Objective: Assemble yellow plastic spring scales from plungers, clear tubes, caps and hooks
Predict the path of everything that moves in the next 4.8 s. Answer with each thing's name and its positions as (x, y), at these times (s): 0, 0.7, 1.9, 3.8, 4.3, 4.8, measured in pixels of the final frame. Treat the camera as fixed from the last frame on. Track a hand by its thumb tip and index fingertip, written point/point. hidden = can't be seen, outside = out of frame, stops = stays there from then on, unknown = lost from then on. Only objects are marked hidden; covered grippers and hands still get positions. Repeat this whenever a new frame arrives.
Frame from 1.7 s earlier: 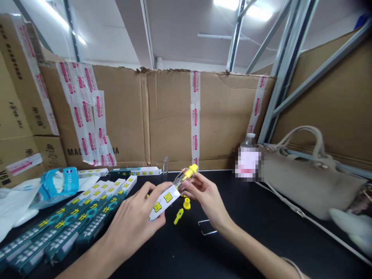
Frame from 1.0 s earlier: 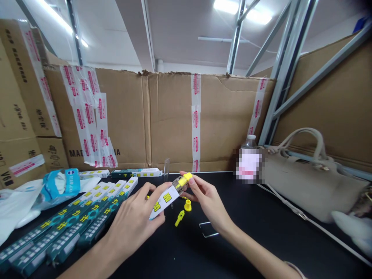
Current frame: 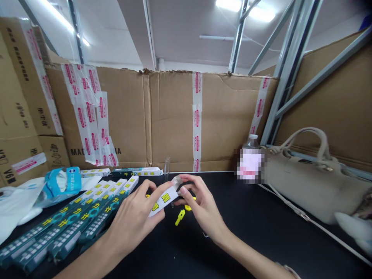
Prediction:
long green and white carton: (159, 204) (161, 203) (155, 204) (87, 200) (83, 212) (84, 205)
left hand: (157, 206)/(171, 184) (155, 206)/(171, 186) (155, 207)/(165, 182) (112, 179)/(108, 164) (101, 197)/(111, 175) (137, 182)/(142, 175)
right hand: (183, 189)/(178, 179) (179, 197)/(172, 182) (177, 196)/(176, 184) (191, 186)/(184, 185) (191, 190)/(185, 190) (186, 191)/(182, 188)

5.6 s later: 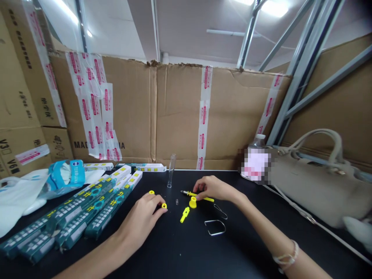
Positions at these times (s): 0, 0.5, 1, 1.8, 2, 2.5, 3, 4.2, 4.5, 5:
yellow plunger rod with spring: (199, 196) (195, 175) (194, 179) (182, 188) (179, 191) (164, 200) (167, 201) (158, 192) stops
small yellow ring cap: (152, 193) hidden hidden (169, 200) (169, 202) (166, 192) (166, 193) (155, 182) (158, 185) (158, 185)
small yellow round cap: (164, 205) (163, 191) (164, 205) hidden hidden hidden hidden (164, 208) stops
metal wire hook: (221, 212) (221, 212) hidden hidden hidden hidden (221, 211) (170, 209) (169, 209) (171, 205)
left hand: (165, 206)/(167, 208) (167, 192)/(167, 193) (163, 204)/(164, 196) (173, 203)/(173, 198) (176, 204)/(176, 202) (170, 191)/(168, 193) (174, 199)/(169, 192) (162, 183)/(162, 181) (166, 185)/(164, 183) (168, 186)/(164, 184)
right hand: (197, 197)/(195, 192) (194, 174)/(196, 176) (191, 177)/(194, 179) (186, 184)/(185, 182) (180, 192)/(179, 190) (184, 188)/(179, 184) (214, 202)/(215, 202) (172, 206)/(168, 210) (170, 207)/(168, 214) (171, 202)/(167, 211)

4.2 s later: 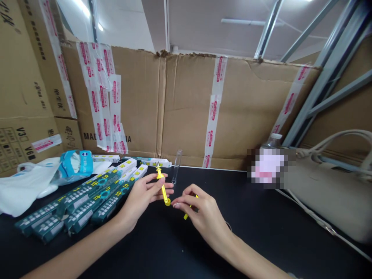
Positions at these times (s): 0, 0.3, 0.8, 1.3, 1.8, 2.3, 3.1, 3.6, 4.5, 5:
yellow plunger rod with spring: (163, 187) (165, 188) (166, 188) (166, 189) (165, 188) (164, 186) (162, 189) (168, 195) (167, 198) (167, 198)
small yellow ring cap: (160, 177) (163, 179) (163, 180) (163, 180) (162, 180) (160, 179) (161, 182) (168, 188) (168, 191) (167, 193)
metal wire hook: (174, 205) (173, 205) (175, 201) (176, 200) (176, 202) (176, 203) (169, 210) (171, 212) (170, 216) (166, 216)
left hand: (167, 178)/(167, 175) (171, 180)/(169, 178) (173, 181)/(169, 179) (174, 182)/(170, 180) (172, 180)/(168, 180) (169, 178)/(166, 178) (170, 184)/(167, 189) (175, 189)/(172, 198) (173, 191)/(170, 203) (174, 193)/(170, 205)
right hand: (176, 201)/(172, 205) (174, 202)/(171, 209) (175, 198)/(170, 206) (176, 198)/(170, 202) (179, 200)/(168, 201) (175, 208)/(171, 197) (177, 212)/(168, 195) (176, 215)/(168, 210) (176, 219)/(178, 227) (176, 217)/(179, 224)

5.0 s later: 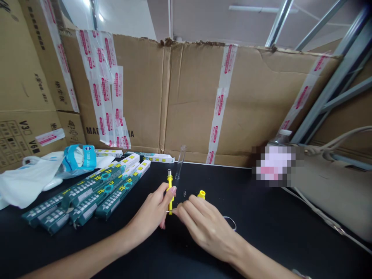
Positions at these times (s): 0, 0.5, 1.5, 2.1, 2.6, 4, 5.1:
yellow plunger rod with spring: (170, 194) (172, 189) (163, 182) (166, 192) (166, 191) (171, 198) (173, 196)
small yellow ring cap: (170, 188) (172, 185) (166, 199) (165, 210) (165, 209) hidden hidden
metal wire hook: (170, 212) (168, 213) (172, 209) (163, 221) (162, 217) hidden hidden
flat yellow slotted stem: (194, 207) (194, 207) (194, 207) (194, 207) (194, 207) (194, 187) (191, 191)
left hand: (177, 189)/(173, 200) (177, 183)/(177, 193) (164, 169)/(172, 176) (173, 175)/(177, 173) (172, 175)/(172, 171) (178, 185)/(179, 189) (179, 186)/(179, 185)
right hand: (180, 213)/(183, 219) (173, 202)/(172, 209) (168, 214)/(167, 221) (202, 174)/(197, 177) (197, 186)/(194, 187) (190, 191)/(186, 187) (193, 184)/(194, 183)

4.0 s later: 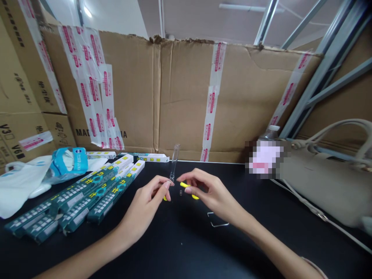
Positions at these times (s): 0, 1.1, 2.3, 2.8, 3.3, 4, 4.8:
flat yellow slotted stem: (186, 186) (183, 189) (182, 193) (182, 187) (180, 188) stops
left hand: (171, 184)/(173, 188) (172, 186)/(172, 184) (173, 190)/(171, 190) (172, 191)/(171, 193) (170, 193)/(170, 194) (168, 194)/(172, 194) (167, 195)/(170, 197)
right hand: (183, 190)/(179, 185) (185, 183)/(187, 181) (182, 189)/(189, 187) (181, 190)/(190, 189) (178, 193)/(189, 192) (176, 192)/(190, 193) (175, 188)/(189, 192)

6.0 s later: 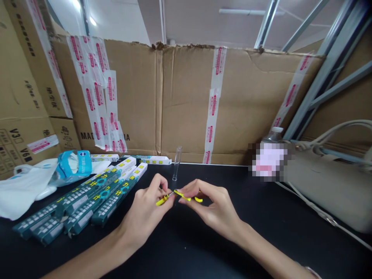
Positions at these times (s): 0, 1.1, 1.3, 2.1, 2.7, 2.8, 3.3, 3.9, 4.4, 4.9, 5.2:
yellow plunger rod with spring: (162, 201) (156, 195) (157, 197) (159, 189) (161, 195) (162, 195) (161, 197) (155, 193) (155, 193) (156, 196) (161, 194)
flat yellow slotted stem: (182, 195) (180, 191) (185, 191) (174, 180) (176, 184) (178, 186) (177, 189) (172, 180) (171, 180) (173, 183) (177, 182)
small metal nut: hidden hidden hidden (184, 196) (188, 182) (187, 183) hidden hidden hidden hidden hidden
clear plastic tube: (177, 164) (177, 164) (177, 164) (177, 164) (177, 164) (177, 164) (177, 164) (176, 161) (196, 160) (195, 165) (184, 177)
left hand: (172, 195)/(166, 194) (170, 187)/(176, 189) (173, 188)/(177, 193) (169, 184)/(168, 193) (172, 189)/(172, 198) (173, 190)/(173, 198) (174, 190)/(174, 201) (169, 185)/(172, 191) (168, 185)/(171, 192) (171, 188)/(174, 195) (178, 197)/(174, 177)
right hand: (183, 200)/(187, 204) (180, 193)/(179, 196) (184, 192)/(180, 193) (193, 182)/(186, 177) (187, 184)/(188, 181) (187, 184)/(188, 181) (185, 186)/(183, 178) (174, 176)/(175, 170) (191, 165)/(190, 166) (186, 173)/(186, 172) (179, 184)/(177, 180)

